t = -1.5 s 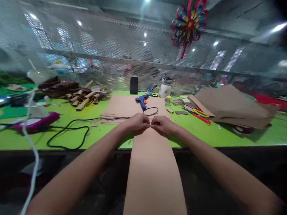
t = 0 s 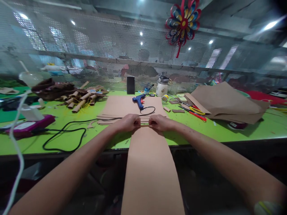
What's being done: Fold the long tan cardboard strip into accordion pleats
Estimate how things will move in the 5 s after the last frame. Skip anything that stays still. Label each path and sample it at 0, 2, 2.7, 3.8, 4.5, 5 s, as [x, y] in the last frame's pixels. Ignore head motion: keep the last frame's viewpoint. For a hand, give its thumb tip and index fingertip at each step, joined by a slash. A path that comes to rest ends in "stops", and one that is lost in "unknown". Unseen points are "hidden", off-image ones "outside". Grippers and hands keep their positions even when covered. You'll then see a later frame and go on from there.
long tan cardboard strip: [151, 167] [152, 171] [151, 173] [150, 165] [147, 151] [147, 150]
left hand: [138, 125]/[139, 127] [136, 128]/[136, 131] [138, 127]/[137, 130] [136, 125]/[137, 127] [148, 121]/[142, 123] [150, 119]/[144, 122]
right hand: [151, 125]/[151, 126] [160, 126]/[159, 129] [152, 128]/[153, 127] [157, 127]/[158, 128] [155, 122]/[152, 120] [148, 119]/[153, 123]

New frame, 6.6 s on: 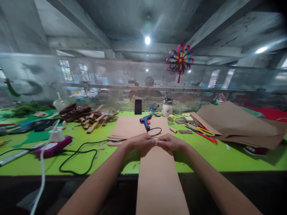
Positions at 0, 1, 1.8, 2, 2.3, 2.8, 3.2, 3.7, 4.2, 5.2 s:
long tan cardboard strip: [159, 177] [157, 180] [159, 186] [160, 186] [161, 184] [167, 186] [165, 185] [160, 185] [162, 179] [158, 175]
left hand: [156, 141]/[151, 147] [156, 144]/[154, 147] [158, 143]/[153, 146] [157, 143]/[151, 146] [155, 145]/[150, 147] [155, 141]/[148, 147] [154, 141]/[145, 145] [152, 141]/[145, 144] [152, 139]/[144, 143] [148, 141]/[142, 144]
right hand: [157, 143]/[163, 148] [159, 144]/[163, 148] [158, 142]/[164, 146] [159, 142]/[165, 146] [160, 142]/[165, 146] [162, 141]/[167, 145] [163, 139]/[166, 143] [165, 139]/[170, 143] [167, 138]/[172, 142] [165, 140]/[169, 143]

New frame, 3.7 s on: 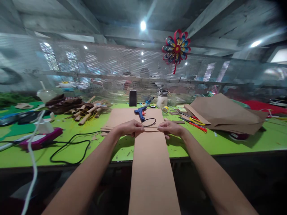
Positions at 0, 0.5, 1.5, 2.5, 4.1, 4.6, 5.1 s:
long tan cardboard strip: [152, 170] [154, 164] [151, 161] [150, 161] [153, 160] [169, 161] [152, 172]
left hand: [146, 130]/[139, 134] [145, 129]/[138, 133] [142, 131]/[136, 134] [151, 134]/[145, 138] [150, 131]/[152, 131] [147, 118]/[150, 125] [149, 135]/[147, 134]
right hand: [158, 129]/[164, 133] [160, 128]/[165, 132] [158, 130]/[162, 133] [151, 134]/[157, 138] [157, 131]/[152, 126] [158, 125]/[157, 127] [151, 134]/[153, 136]

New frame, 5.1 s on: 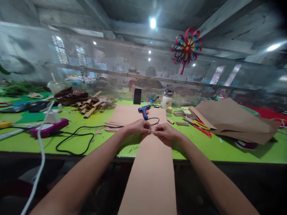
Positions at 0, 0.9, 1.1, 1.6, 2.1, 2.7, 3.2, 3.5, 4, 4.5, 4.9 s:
long tan cardboard strip: [152, 171] [149, 172] [149, 173] [149, 170] [146, 159] [148, 171] [147, 167] [147, 174] [152, 175] [152, 176] [151, 173]
left hand: [151, 134]/[150, 133] [146, 135]/[149, 136] [146, 135]/[148, 136] [146, 135]/[147, 136] [144, 133]/[144, 134] [142, 134]/[142, 136] [140, 134]/[142, 136] [140, 134]/[142, 137] [145, 135]/[144, 136] [142, 136]/[141, 137] [141, 135]/[140, 137]

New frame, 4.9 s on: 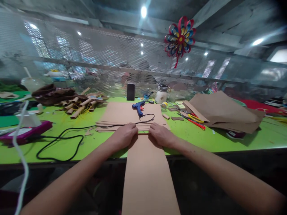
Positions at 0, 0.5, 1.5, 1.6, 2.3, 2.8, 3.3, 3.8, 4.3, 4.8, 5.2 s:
long tan cardboard strip: [148, 171] [149, 171] [144, 155] [146, 155] [142, 150] [145, 159] [144, 163] [144, 164] [142, 159] [142, 165] [144, 165]
left hand: [136, 133]/[135, 136] [133, 133]/[133, 135] [147, 127]/[140, 133] [146, 129]/[139, 133] [147, 126]/[139, 130] [149, 129]/[141, 133] stops
right hand: [152, 134]/[151, 135] [155, 134]/[156, 135] [158, 133]/[156, 136] [158, 133]/[156, 136] [146, 125]/[146, 130] [147, 130]/[153, 134] [148, 134]/[152, 136] [149, 134]/[153, 137] [149, 135]/[153, 136] [151, 134]/[154, 137] [148, 132]/[151, 135]

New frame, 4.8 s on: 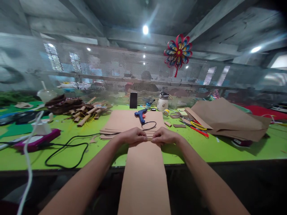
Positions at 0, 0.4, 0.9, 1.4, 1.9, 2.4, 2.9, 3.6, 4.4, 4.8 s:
long tan cardboard strip: [145, 175] [146, 174] [150, 176] [150, 177] [149, 175] [153, 172] [149, 172] [150, 172] [153, 173] [151, 171]
left hand: [150, 140]/[142, 143] [150, 138]/[144, 143] [150, 139]/[146, 142] [150, 138]/[143, 141] [149, 136]/[142, 140] [144, 134]/[137, 138] [143, 136]/[136, 139] [147, 133]/[142, 137] [141, 135]/[134, 139] [140, 132]/[133, 136]
right hand: [153, 142]/[157, 145] [150, 140]/[153, 143] [149, 139]/[154, 143] [150, 136]/[155, 140] [153, 134]/[156, 139] [155, 131]/[158, 135] [156, 134]/[155, 136] [152, 132]/[156, 138] [157, 132]/[159, 135] [158, 129]/[160, 133]

